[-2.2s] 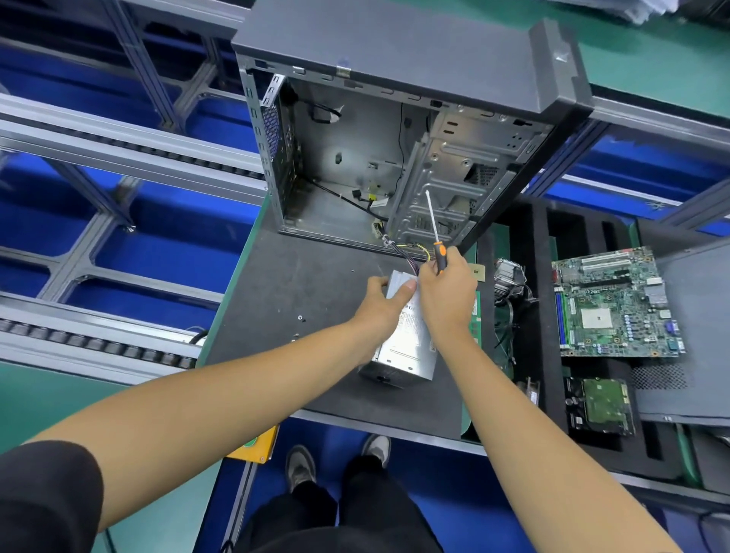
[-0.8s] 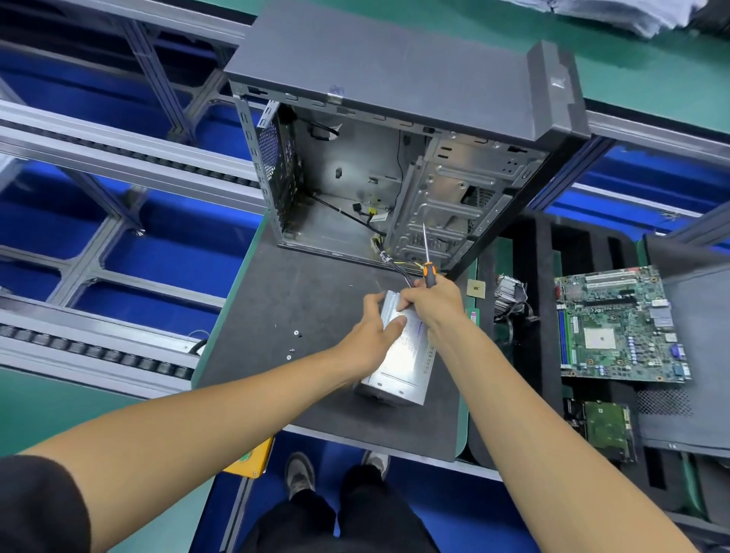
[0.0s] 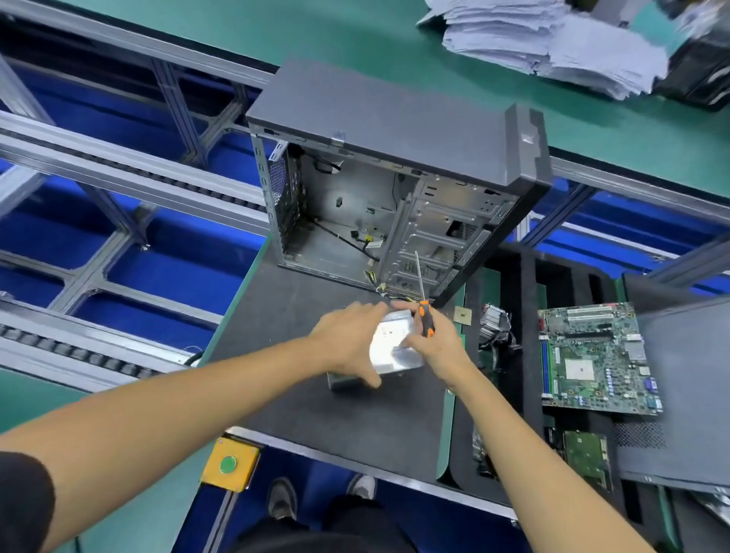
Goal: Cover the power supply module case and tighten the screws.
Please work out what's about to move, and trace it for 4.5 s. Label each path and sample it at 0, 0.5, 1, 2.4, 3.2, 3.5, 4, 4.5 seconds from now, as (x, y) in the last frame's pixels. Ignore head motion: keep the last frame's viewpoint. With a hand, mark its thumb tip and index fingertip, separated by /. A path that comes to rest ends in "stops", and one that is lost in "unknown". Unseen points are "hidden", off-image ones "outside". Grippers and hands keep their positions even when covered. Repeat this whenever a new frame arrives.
silver power supply module: (383, 348) (371, 337) (360, 335) (361, 326) (364, 321) (367, 326) (361, 329) (379, 334)
orange-handled screwdriver: (424, 310) (420, 317) (416, 318) (401, 278) (405, 279) (401, 281) (373, 320) (417, 264)
left hand: (376, 383)/(379, 324) (399, 316)/(376, 306) (393, 320)/(382, 306) (393, 358)/(377, 303) (398, 352)/(380, 295) (379, 361)/(353, 277) (379, 340)/(344, 301) (379, 291)/(345, 303)
right hand: (402, 339)/(395, 310) (392, 358)/(396, 303) (385, 360)/(395, 303) (389, 306)/(386, 307) (394, 301)/(391, 298) (392, 310)/(387, 308) (370, 357)/(384, 328) (423, 278)/(426, 281)

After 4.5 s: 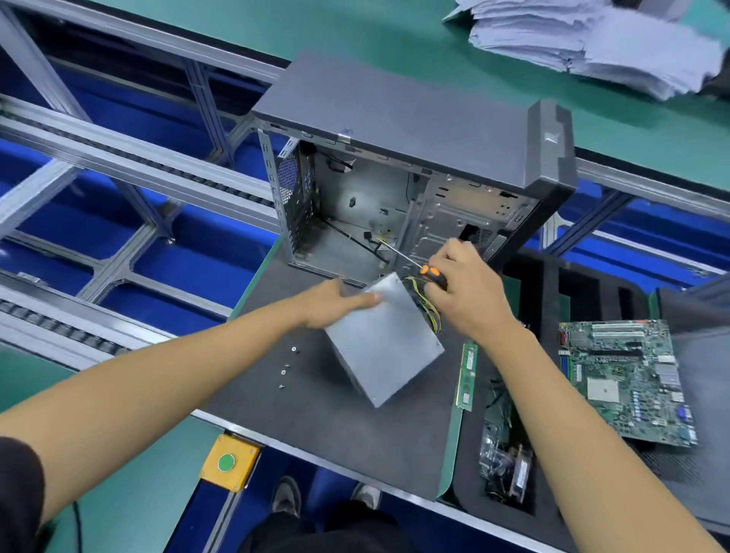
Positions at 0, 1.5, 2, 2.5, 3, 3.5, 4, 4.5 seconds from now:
silver power supply module: (383, 340) (391, 358) stops
orange-handled screwdriver: (425, 269) (388, 311) (391, 297) (404, 284) (405, 279) (387, 276) (379, 279) (367, 284)
small screw: hidden (292, 348) (342, 308) (364, 301) (372, 297) (375, 308) hidden hidden
left hand: (384, 295)/(351, 306) (294, 337)/(287, 336) (340, 315)/(330, 314) (370, 317)/(366, 295) (373, 315)/(370, 295) (380, 317)/(377, 299) (376, 316)/(371, 306) (372, 311)/(369, 308)
right hand: (430, 284)/(435, 287) (405, 318)/(404, 314) (409, 295)/(405, 293) (422, 275)/(425, 277) (420, 271)/(426, 270) (389, 273)/(394, 267) (392, 268)/(377, 254) (376, 270)/(363, 266)

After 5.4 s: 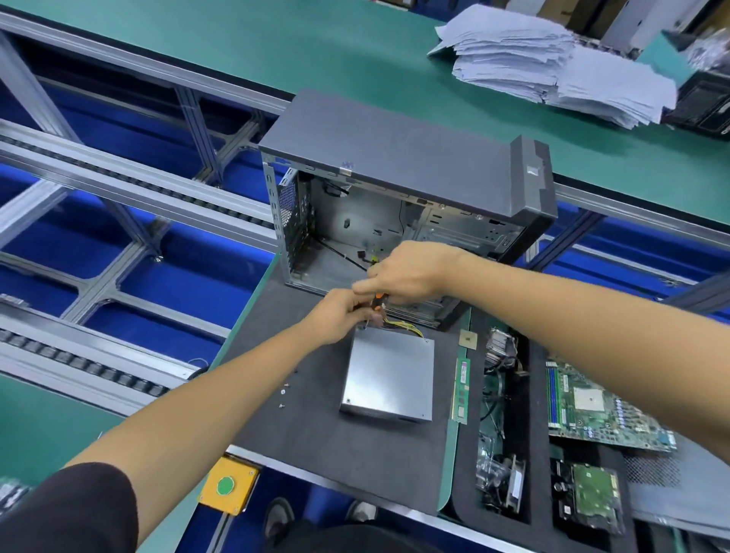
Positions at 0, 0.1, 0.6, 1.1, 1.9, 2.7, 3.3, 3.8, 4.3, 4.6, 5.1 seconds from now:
orange-handled screwdriver: (378, 301) (374, 302) (371, 309) (367, 304) (362, 303) (367, 306) (360, 298) (362, 301) (363, 305) (363, 308) (348, 304)
left hand: (374, 315)/(375, 316) (385, 321)/(381, 313) (365, 310)/(374, 313) (377, 312)/(379, 306) (372, 321)/(377, 315) (367, 330)/(362, 320) (364, 331)/(361, 314) (366, 330)/(360, 319) (362, 332)/(358, 322) (363, 330)/(361, 319) (353, 333)/(359, 315)
right hand: (381, 300)/(366, 287) (378, 296)/(365, 286) (377, 306)/(369, 303) (373, 300)/(358, 291) (364, 290)/(362, 288) (381, 303)/(365, 298) (358, 293)/(358, 287) (371, 287)/(352, 285) (368, 299)/(351, 284) (346, 295)/(355, 287) (344, 269)/(350, 267)

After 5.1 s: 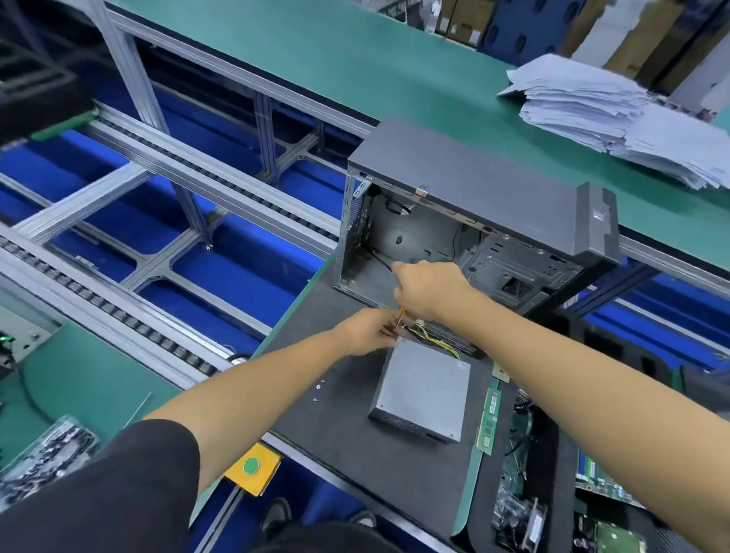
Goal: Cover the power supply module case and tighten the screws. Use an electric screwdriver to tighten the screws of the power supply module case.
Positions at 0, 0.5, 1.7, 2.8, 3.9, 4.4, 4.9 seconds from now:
orange-handled screwdriver: (401, 312) (346, 358) (357, 376) stops
black corded electric screwdriver: hidden hidden (46, 545) (373, 304) (474, 224) (463, 225) (459, 225)
left hand: (394, 343)/(402, 327) (208, 395)/(212, 385) outside (399, 269)/(378, 275) (405, 343)/(401, 337) stops
right hand: (401, 280)/(407, 279) (363, 382)/(354, 362) (273, 391)/(257, 342) (368, 319)/(360, 294) (444, 229)/(442, 224) (439, 233)/(438, 222) (436, 230)/(434, 221)

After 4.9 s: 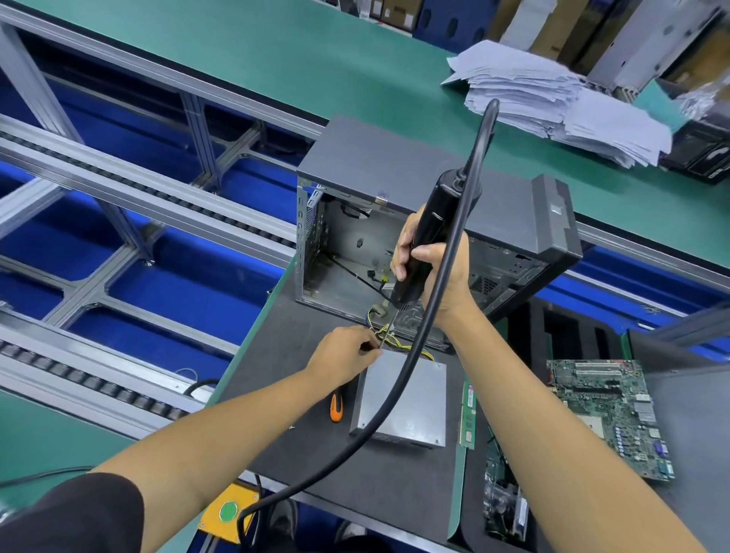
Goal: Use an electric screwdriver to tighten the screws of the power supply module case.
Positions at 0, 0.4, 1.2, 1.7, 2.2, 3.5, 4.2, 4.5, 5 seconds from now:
black corded electric screwdriver: (428, 239) (432, 238) (412, 242) (413, 231) (461, 232) (512, 287) (508, 302) (498, 306) (474, 319)
small screw: hidden hidden hidden hidden hidden (353, 404) (362, 412) (366, 413) (367, 420)
left hand: (381, 350)/(376, 345) (380, 355)/(375, 348) (377, 353)/(375, 345) (385, 364)/(376, 349) (317, 375)/(316, 360) (348, 416)/(349, 406) (361, 425)/(359, 416) (366, 428)/(361, 417) (372, 434)/(364, 423)
right hand: (404, 247)/(401, 238) (396, 245)/(399, 234) (377, 256)/(376, 245) (378, 248)/(376, 231) (425, 247)/(416, 231) (494, 293)/(460, 280) (489, 308)/(451, 295) (474, 311)/(441, 297) (448, 331)/(423, 315)

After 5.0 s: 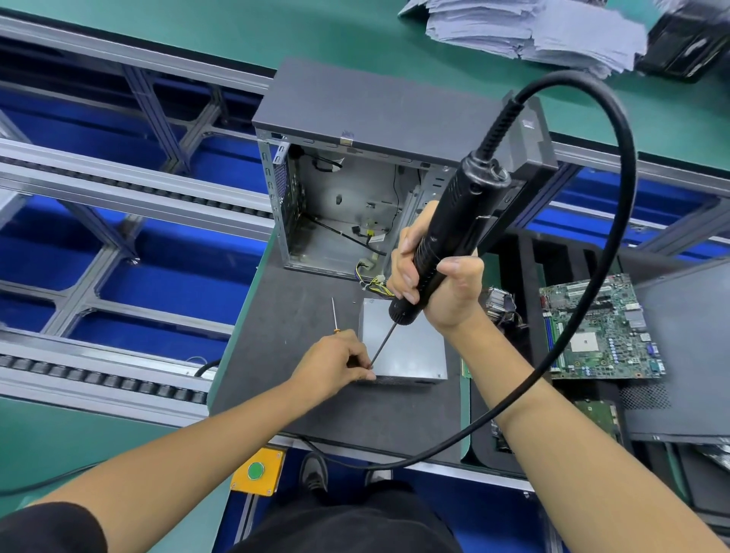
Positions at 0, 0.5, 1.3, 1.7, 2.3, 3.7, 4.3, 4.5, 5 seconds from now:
black corded electric screwdriver: (447, 237) (437, 245) (420, 247) (414, 254) (436, 242) (353, 230) outside outside outside
left hand: (376, 379)/(367, 370) (371, 379)/(365, 372) (370, 378)/(367, 368) (370, 376)/(366, 366) (370, 377)/(366, 361) (290, 338)/(289, 344) outside outside outside
right hand: (422, 251)/(398, 244) (410, 268)/(390, 257) (394, 273)/(378, 265) (385, 290)/(361, 282) (411, 264)/(385, 265) (302, 283)/(290, 241) outside outside (216, 489)/(212, 486)

